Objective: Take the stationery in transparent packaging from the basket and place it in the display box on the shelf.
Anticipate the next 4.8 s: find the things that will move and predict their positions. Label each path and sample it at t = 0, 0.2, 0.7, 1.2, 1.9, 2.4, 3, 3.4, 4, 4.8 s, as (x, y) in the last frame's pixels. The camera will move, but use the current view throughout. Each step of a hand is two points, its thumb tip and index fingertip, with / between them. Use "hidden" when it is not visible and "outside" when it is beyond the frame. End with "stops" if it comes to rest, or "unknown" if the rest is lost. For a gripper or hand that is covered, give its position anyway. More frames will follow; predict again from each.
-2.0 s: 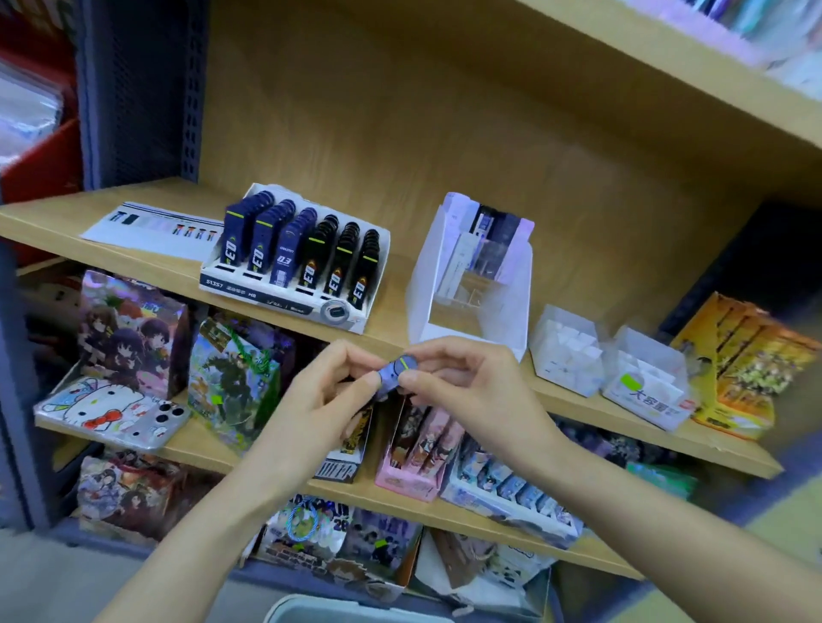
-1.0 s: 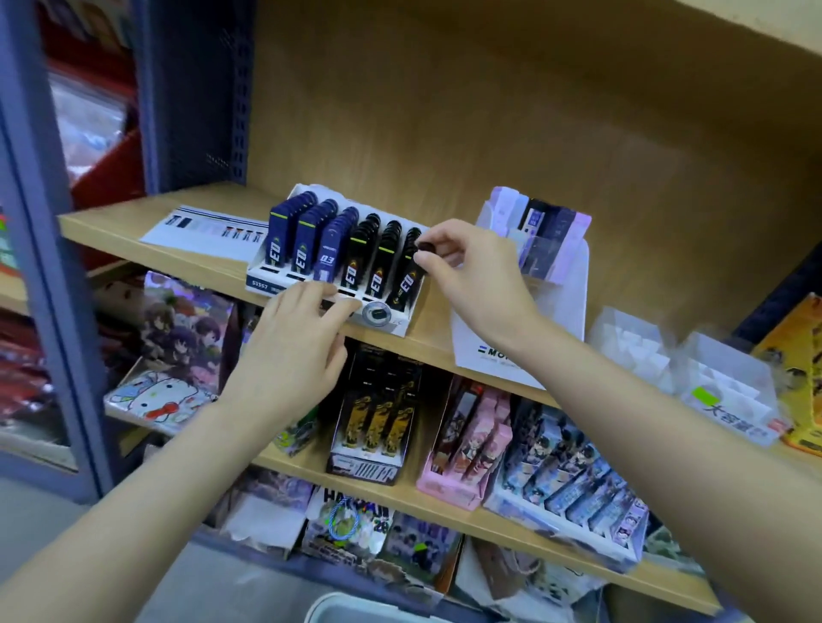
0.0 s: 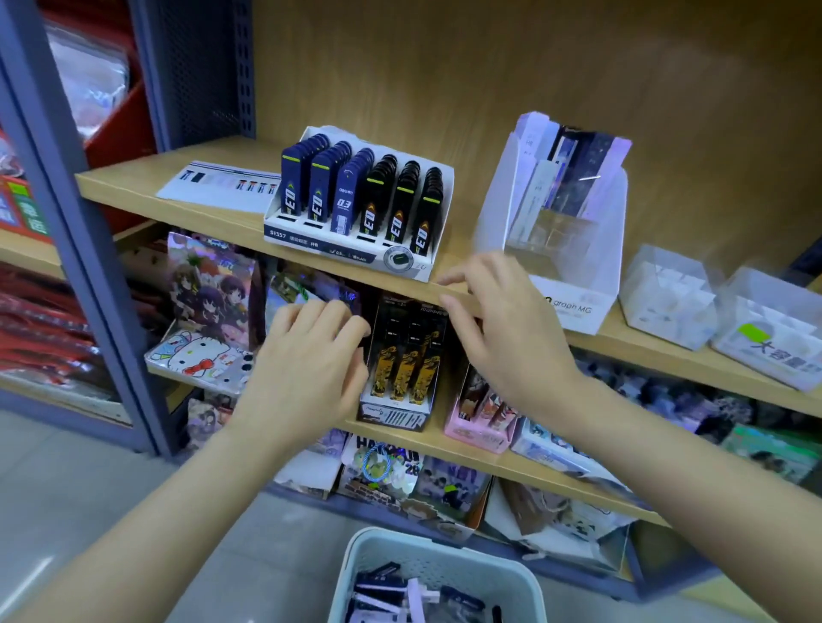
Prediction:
lavender pencil lead case: hidden hidden hidden hidden hidden hidden hidden outside (469, 561) (538, 489)
pink pencil lead case: hidden hidden hidden hidden hidden hidden hidden outside (437, 582) (477, 518)
lavender pencil lead case: hidden hidden hidden hidden (390, 602) (395, 593) (381, 599) (374, 601) (413, 559) (456, 476)
lavender pencil lead case: hidden hidden hidden hidden (384, 618) (376, 591) (365, 593) (364, 601) (400, 561) (444, 476)
left hand: (353, 346)/(348, 335) (349, 445)/(343, 442) (360, 571)/(349, 548) (352, 575)/(348, 552) (362, 604)/(363, 579) (397, 584)/(397, 598) (380, 592)/(389, 585) (388, 608)/(389, 612) (436, 557)/(445, 576) (501, 468)/(496, 489)
right hand: (445, 289)/(444, 279) (441, 441)/(437, 435) outside/(407, 610) outside/(397, 605) (400, 622)/outside outside/(402, 617) outside outside (474, 568)/(460, 565) (540, 502)/(543, 475)

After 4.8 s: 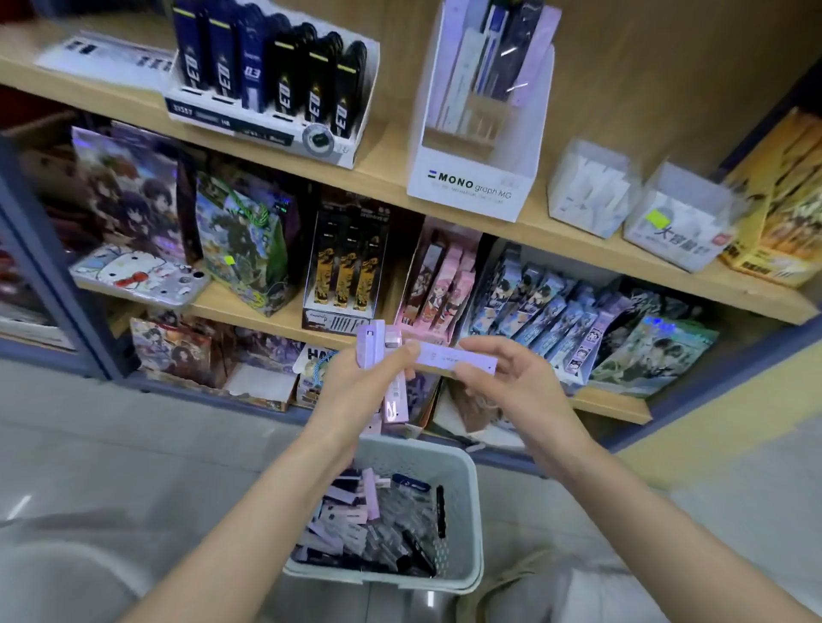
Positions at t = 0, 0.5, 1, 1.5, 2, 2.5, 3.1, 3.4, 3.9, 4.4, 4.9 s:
lavender pencil lead case: (452, 358) (532, 58) (457, 43) (451, 49) (445, 35) stops
pink pencil lead case: (396, 383) (387, 220) (344, 183) (350, 196) (342, 187) (499, 76) outside (554, 12) (529, 52) (505, 7) (505, 7)
pale pink pencil lead case: hidden hidden hidden hidden hidden hidden (400, 260) (409, 258) (404, 267) (402, 259) (430, 259)
lavender pencil lead case: (378, 349) (375, 187) (344, 181) (345, 190) (324, 196) (368, 215) (391, 227) (403, 228) (395, 235) (377, 253) (392, 241)
lavender pencil lead case: (366, 349) (363, 189) (332, 181) (333, 192) (313, 197) (359, 216) (383, 227) (395, 229) (388, 234) (367, 246) (385, 239)
left hand: (418, 341)/(413, 358) (403, 174)/(401, 179) (372, 154)/(374, 163) (374, 172)/(375, 176) (361, 175)/(354, 185) (388, 208)/(383, 226) (409, 231)/(419, 246) (422, 231)/(433, 247) (417, 229)/(429, 237) (399, 225)/(412, 220) (419, 233)/(432, 245)
right hand: (451, 366)/(455, 344) (574, 36)/(563, 31) (457, 50)/(452, 36) (449, 58)/(453, 24) (363, 230)/(361, 229) (502, 88)/(493, 122) outside (573, 5)/outside (553, 28)/outside (421, 233)/(415, 232) (430, 259)/(421, 251)

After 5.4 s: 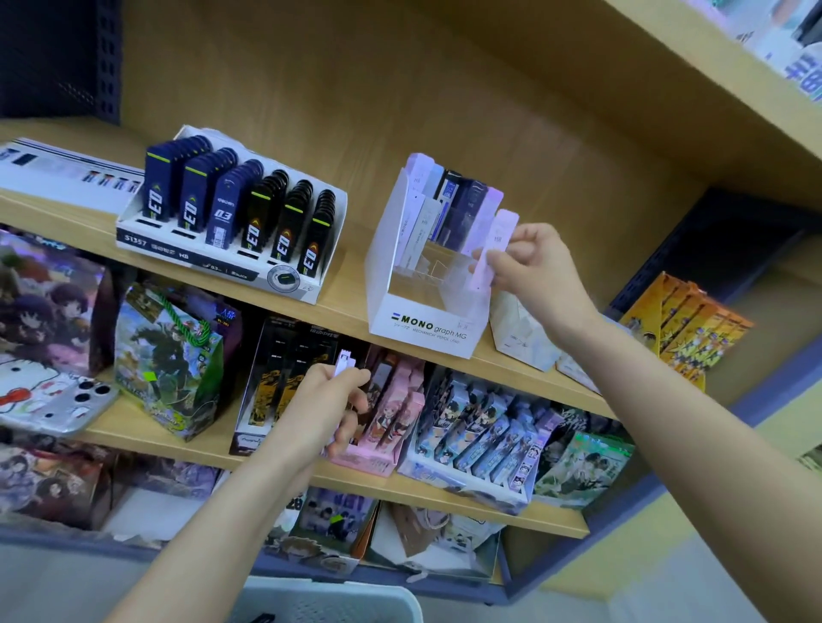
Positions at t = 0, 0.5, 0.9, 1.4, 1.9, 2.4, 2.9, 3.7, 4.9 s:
pale pink pencil lead case: (493, 251) (501, 221) (477, 239) (473, 252) stops
lavender pencil lead case: (348, 367) (341, 366) (343, 368) (359, 358) (368, 382) (403, 357) (396, 391) (435, 199) (417, 219)
lavender pencil lead case: (340, 366) (336, 365) (337, 367) (343, 368) (343, 377) (328, 361) (341, 362) (331, 352) (362, 368)
left hand: (364, 369)/(353, 384) (358, 369)/(353, 380) (359, 371)/(355, 379) (370, 348)/(385, 356) (393, 386)/(371, 374) (363, 342)/(377, 363) (386, 367)/(378, 358) (351, 349)/(350, 337) (374, 371)/(369, 362)
right hand: (488, 252)/(499, 238) (504, 196)/(512, 185) (484, 221)/(486, 207) (482, 240)/(486, 212) (377, 351)/(378, 346) (428, 353)/(432, 328) (392, 397)/(403, 360) (452, 187)/(452, 187) (383, 357)/(385, 342)

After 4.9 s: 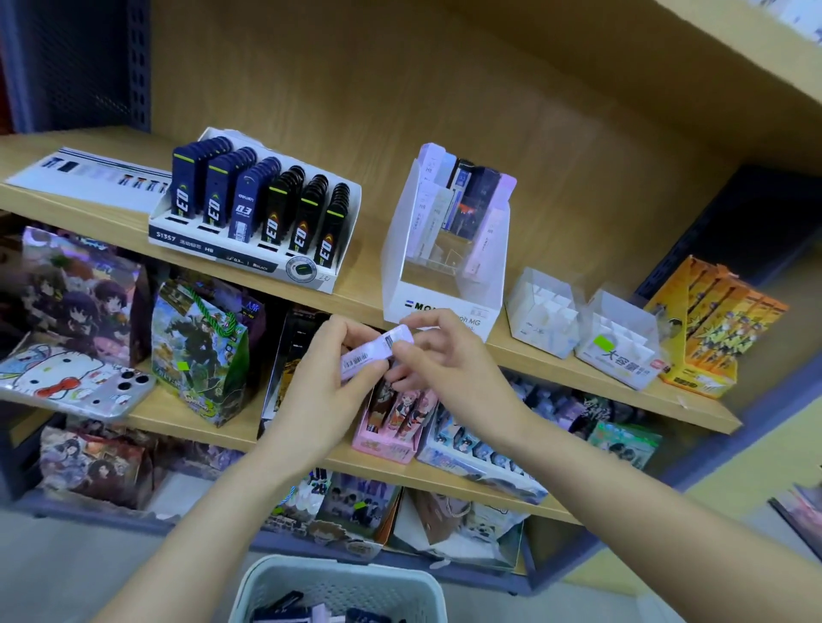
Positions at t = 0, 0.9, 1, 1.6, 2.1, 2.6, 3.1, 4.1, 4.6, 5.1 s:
lavender pencil lead case: (375, 352) (429, 207) (422, 213) (415, 224) stops
pink pencil lead case: hidden hidden hidden (324, 622) (324, 622) outside outside (293, 607) (294, 611) outside
left hand: (387, 355)/(382, 346) (410, 256)/(410, 235) (409, 258)/(409, 237) (345, 394)/(332, 392) (257, 574)/(260, 557) (253, 596)/(260, 555) (295, 600)/(294, 601) (290, 603)/(301, 619) (290, 606)/(303, 619) outside
right hand: (395, 341)/(398, 327) (437, 191)/(433, 189) (429, 195)/(426, 185) (440, 309)/(437, 301) (375, 566)/(371, 566) outside outside outside/(357, 622) outside outside

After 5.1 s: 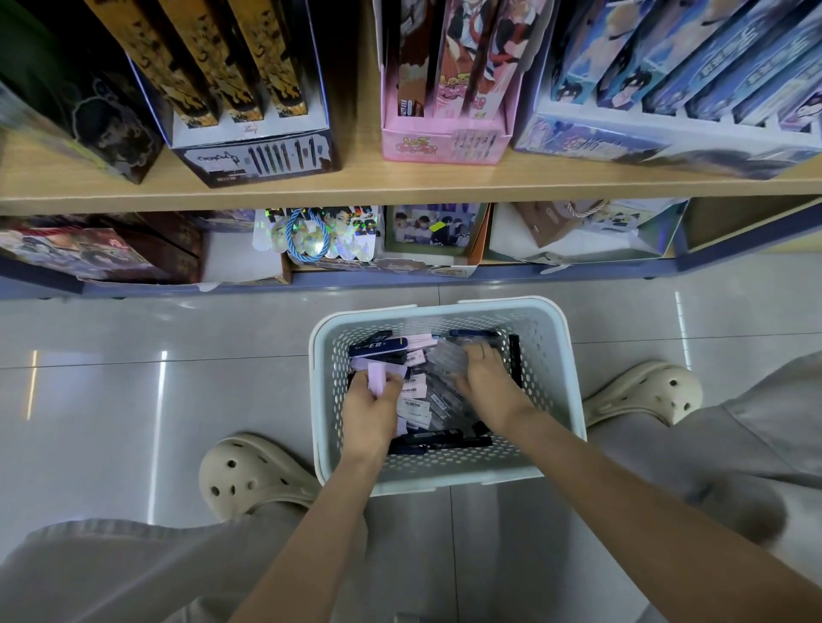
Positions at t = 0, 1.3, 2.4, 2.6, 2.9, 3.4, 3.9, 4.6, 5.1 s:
pink pencil lead case: (376, 379) (421, 212) hidden hidden hidden hidden hidden hidden hidden
transparent pencil lead case: (452, 362) outside hidden hidden hidden hidden hidden hidden hidden
transparent pencil lead case: hidden (548, 321) outside hidden outside outside hidden hidden hidden
left hand: (393, 375)/(392, 384) (521, 143)/(603, 171) unknown
right hand: (466, 374)/(460, 344) (752, 226)/outside unknown

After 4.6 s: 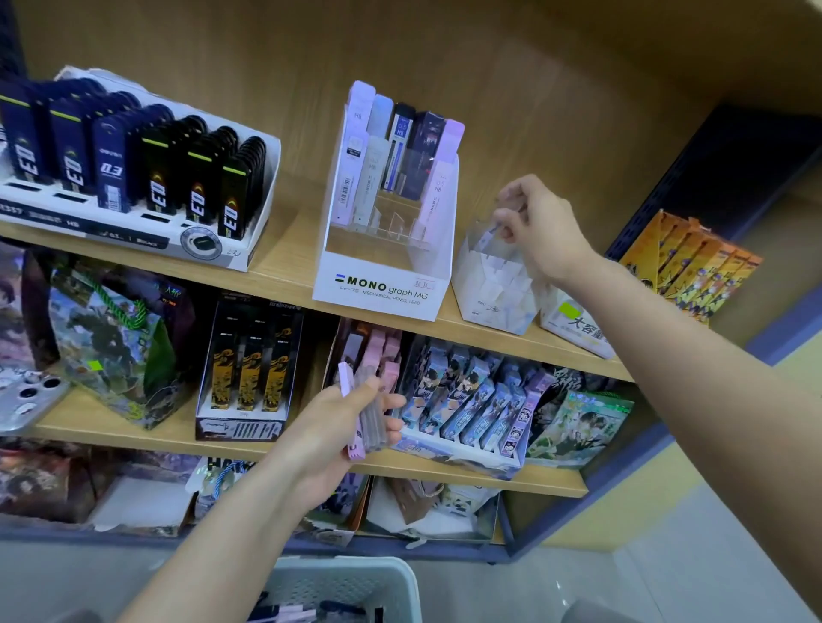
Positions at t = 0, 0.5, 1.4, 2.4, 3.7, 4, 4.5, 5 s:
pink pencil lead case: (348, 389) (362, 394) (359, 385) (367, 379) (387, 390) (379, 383) (392, 382) (395, 365)
transparent pencil lead case: (493, 229) (478, 242) (478, 241) hidden hidden hidden hidden hidden
transparent pencil lead case: (374, 417) (381, 400) (460, 352) (475, 240) (476, 239) hidden hidden hidden
transparent pencil lead case: hidden hidden (384, 383) (389, 386) (485, 304) (505, 232) (474, 239) (476, 237)
left hand: (380, 376)/(397, 387) (382, 373)/(397, 395) (392, 374)/(392, 370) (393, 374)/(398, 372) (408, 379)/(395, 374) (392, 376)/(384, 390) (403, 366)/(402, 390) (396, 371)/(402, 365)
right hand: (504, 208)/(499, 202) (482, 226)/(480, 219) (476, 322)/(470, 308) (478, 233)/(484, 223) (508, 294)/(508, 281) (525, 218)/(528, 205) (485, 229)/(479, 218) (468, 260)/(453, 251)

